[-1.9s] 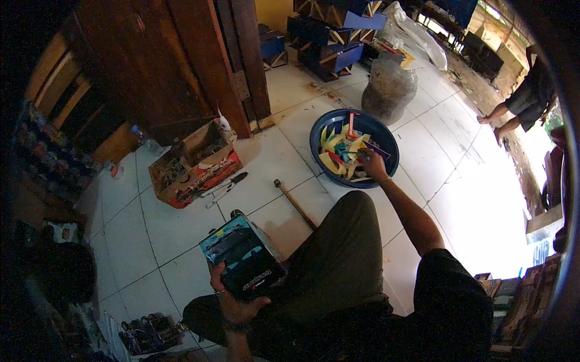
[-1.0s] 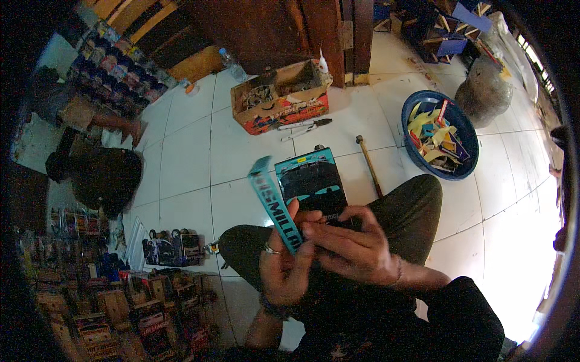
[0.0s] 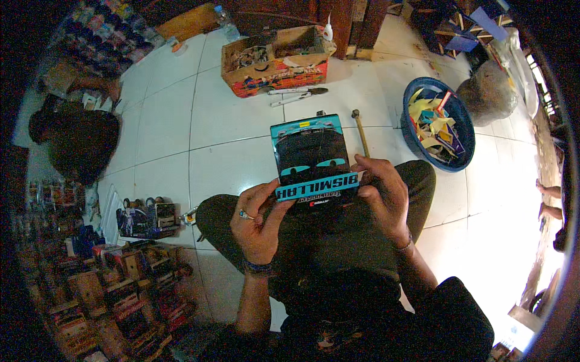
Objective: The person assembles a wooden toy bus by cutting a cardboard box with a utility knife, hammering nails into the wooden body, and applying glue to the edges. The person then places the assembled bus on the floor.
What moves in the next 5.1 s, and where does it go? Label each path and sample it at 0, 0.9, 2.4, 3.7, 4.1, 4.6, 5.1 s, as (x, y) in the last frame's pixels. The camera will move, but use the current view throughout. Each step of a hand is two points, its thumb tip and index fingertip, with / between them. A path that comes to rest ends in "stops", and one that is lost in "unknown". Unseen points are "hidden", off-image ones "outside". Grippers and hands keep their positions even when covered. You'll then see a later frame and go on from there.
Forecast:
teal wooden toy bus: (311, 158) (315, 160) (302, 166) (292, 169) stops
teal BISMILLAH visor strip: (317, 187) (322, 188) (330, 190) (336, 189) (336, 192) stops
metal staple gun with yellow grip: (189, 218) (189, 218) (200, 210) (297, 230) (299, 231) stops
left hand: (288, 202)/(275, 182) (293, 207)/(281, 186) (207, 221)/(202, 214) (288, 246)/(292, 230) (294, 248)/(294, 222) (297, 248)/(297, 223) (296, 247)/(299, 231)
right hand: (356, 187)/(360, 160) (372, 118)/(336, 120) (338, 198)/(348, 168) (350, 190)/(355, 167) (349, 198)/(356, 169) unknown

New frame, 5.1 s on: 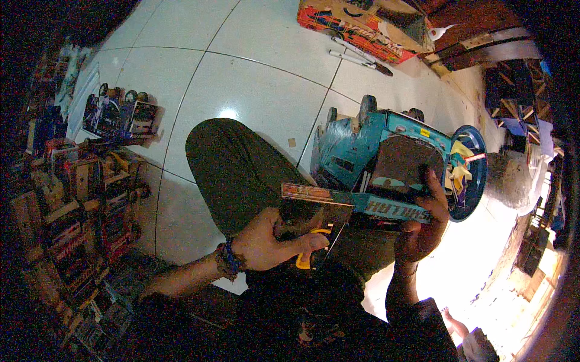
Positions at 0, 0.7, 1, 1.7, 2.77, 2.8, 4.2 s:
teal BISMILLAH visor strip: (392, 209) (386, 208) (387, 209) (387, 208) (376, 208) (376, 209) (385, 212)
metal staple gun with yellow grip: (314, 219) (313, 226) (314, 224) (313, 225) (314, 229) (314, 229) (328, 230)
left hand: (323, 244)/(324, 219) (318, 247)/(315, 234) (318, 240)/(313, 236) (318, 238)/(313, 248) (313, 246)/(317, 238) (314, 245)/(320, 238) (340, 238)/(338, 230)
right hand: (410, 229)/(420, 197) (412, 228)/(419, 198) (414, 229)/(420, 197) (415, 228)/(420, 199) (418, 229)/(424, 196) (419, 230)/(424, 196) (427, 222)/(428, 195)

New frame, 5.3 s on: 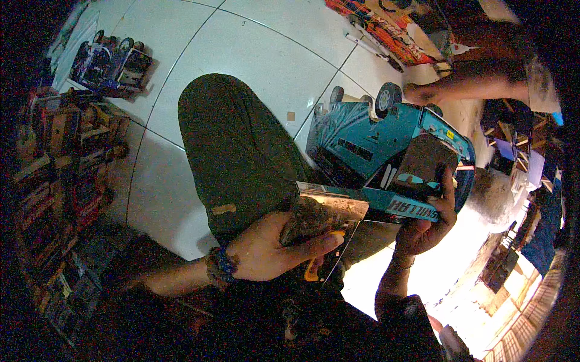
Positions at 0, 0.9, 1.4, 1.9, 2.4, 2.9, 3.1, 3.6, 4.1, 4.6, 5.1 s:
teal wooden toy bus: (388, 156) (387, 159) (390, 142) (405, 129) (411, 145) (405, 146) (408, 148) (412, 153) (410, 148) (404, 157) (418, 162)
teal BISMILLAH visor strip: (406, 206) (406, 204) (430, 115) (430, 115) (430, 115) (430, 115) (430, 115) (435, 120) (432, 118) (426, 127) (439, 126)
metal staple gun with yellow grip: (326, 222) (328, 219) (275, 205) (306, 174) (371, 101) (388, 84) (396, 84) (398, 85) (395, 84) (388, 89) (341, 107)
left hand: (337, 242)/(338, 225) (341, 229)/(336, 220) (290, 218)/(281, 202) (327, 197)/(314, 158) (393, 156)/(379, 116) (407, 138)/(387, 102) (411, 138)/(388, 106) (419, 141)/(393, 102) (414, 135)/(390, 101) (403, 137)/(387, 106) (345, 120)/(337, 93)
right hand: (427, 224)/(433, 195) (426, 226)/(432, 195) (485, 182)/(483, 147) (440, 127)/(441, 143) (437, 193)/(399, 191) (463, 209)/(437, 201) (472, 131)/(456, 115) (440, 112)/(423, 99) (439, 113)/(413, 94) (441, 125)/(414, 104) (456, 123)/(425, 95)

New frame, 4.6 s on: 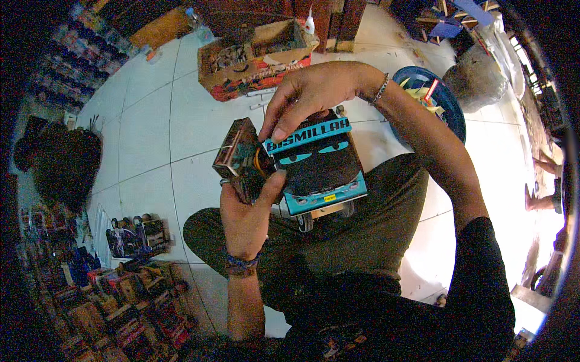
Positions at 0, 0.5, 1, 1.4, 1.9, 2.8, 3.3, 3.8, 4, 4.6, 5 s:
teal wooden toy bus: (316, 170) (317, 169) (318, 162) (323, 165) (323, 183) (314, 177) (314, 178) (318, 182) stops
teal BISMILLAH visor strip: (307, 135) (307, 127) (308, 117) (314, 126) (322, 157) (329, 160) stops
metal staple gun with yellow grip: (243, 158) (233, 195) (232, 218) (248, 207) (253, 198) (263, 190) (267, 202) stops
left hand: (278, 173)/(261, 161) (233, 203)/(230, 186) (224, 228)/(229, 208) (231, 210)/(251, 202) (243, 209)/(250, 217) (254, 198)/(270, 213) (257, 210)/(257, 238) (257, 205)/(266, 216) (254, 213)/(261, 200) (259, 208)/(267, 197) (258, 205)/(267, 204)
right hand: (279, 143)/(271, 141) (274, 135)/(264, 133) (275, 132)/(268, 125) (283, 139)/(274, 131) (294, 150)/(278, 151) (310, 150)/(298, 147) (306, 151)/(298, 154) (304, 153)/(290, 155) stops

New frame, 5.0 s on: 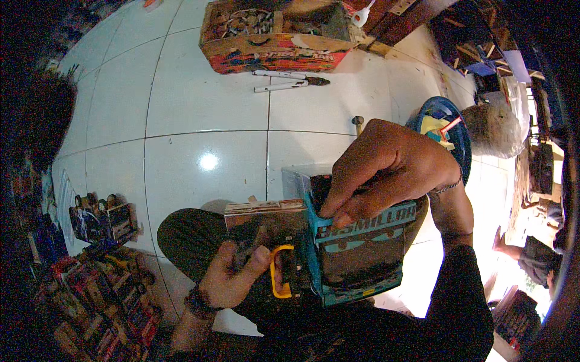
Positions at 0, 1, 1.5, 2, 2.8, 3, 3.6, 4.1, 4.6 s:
teal wooden toy bus: (350, 244) (352, 235) (357, 233) (352, 231) (359, 234) (360, 232) (338, 210) (342, 166) (344, 163)
teal BISMILLAH visor strip: (364, 222) (364, 223) (361, 223) (360, 224) (356, 225) (358, 227) (294, 294) (390, 318) (391, 318)
metal staple gun with yellow grip: (268, 240) (292, 232) (296, 230) (301, 236) (300, 232) (303, 231) (235, 229) (176, 292) (173, 278)
left hand: (263, 245)/(269, 236) (285, 233)/(290, 260) (281, 244)/(287, 262) (279, 251)/(284, 269) (283, 235)/(293, 261) (285, 235)/(297, 259) (247, 264)/(243, 245) (178, 300)/(166, 277) (180, 274)/(176, 269)
right hand: (350, 226)/(329, 214) (365, 225)/(347, 212) (367, 226)/(349, 208) (369, 223)/(354, 205) (362, 219)/(352, 201) (367, 219)/(353, 202) (366, 186)/(351, 157) (367, 124)/(344, 94) (407, 89)/(376, 63)

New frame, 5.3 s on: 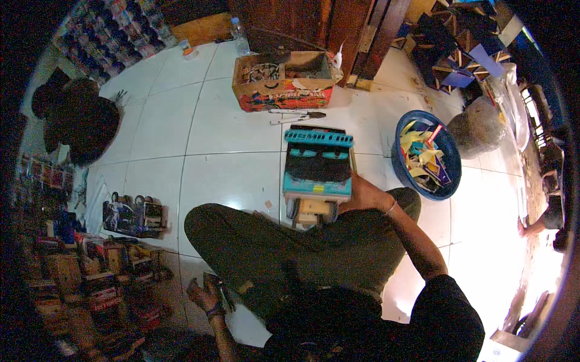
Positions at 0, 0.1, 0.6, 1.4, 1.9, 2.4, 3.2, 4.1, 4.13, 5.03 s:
teal wooden toy bus: (317, 172) (298, 181) (285, 163) (298, 169) (298, 169) (298, 169) (298, 169) (292, 172) stops
teal BISMILLAH visor strip: (318, 138) (318, 138) (318, 138) (318, 138) (318, 138) (318, 138) (318, 138) (230, 157) (232, 157) (248, 162)
wooden-handled hammer: (353, 160) (353, 160) (353, 160) (353, 160) (352, 165) (352, 170) (251, 156) (246, 138) (250, 136) (311, 178)
small nail: hidden hidden hidden hidden (315, 72) (285, 108) (253, 179) (241, 170) stops
left hand: (211, 280)/(194, 276) (200, 265)/(186, 258) (214, 155)/(216, 162) (303, 79)/(309, 73) (315, 70)/(310, 70) (286, 112)/(284, 105) (245, 178)/(249, 175) (242, 172)/(238, 170) stops
right hand: (335, 221)/(335, 154) (327, 222)/(331, 153) (296, 193)/(276, 143) (342, 162)/(346, 146) (354, 165)/(356, 156) (357, 180)/(360, 177) (257, 178)/(257, 171) (248, 157)/(249, 152) (251, 157)/(252, 152) (308, 199)/(309, 195)

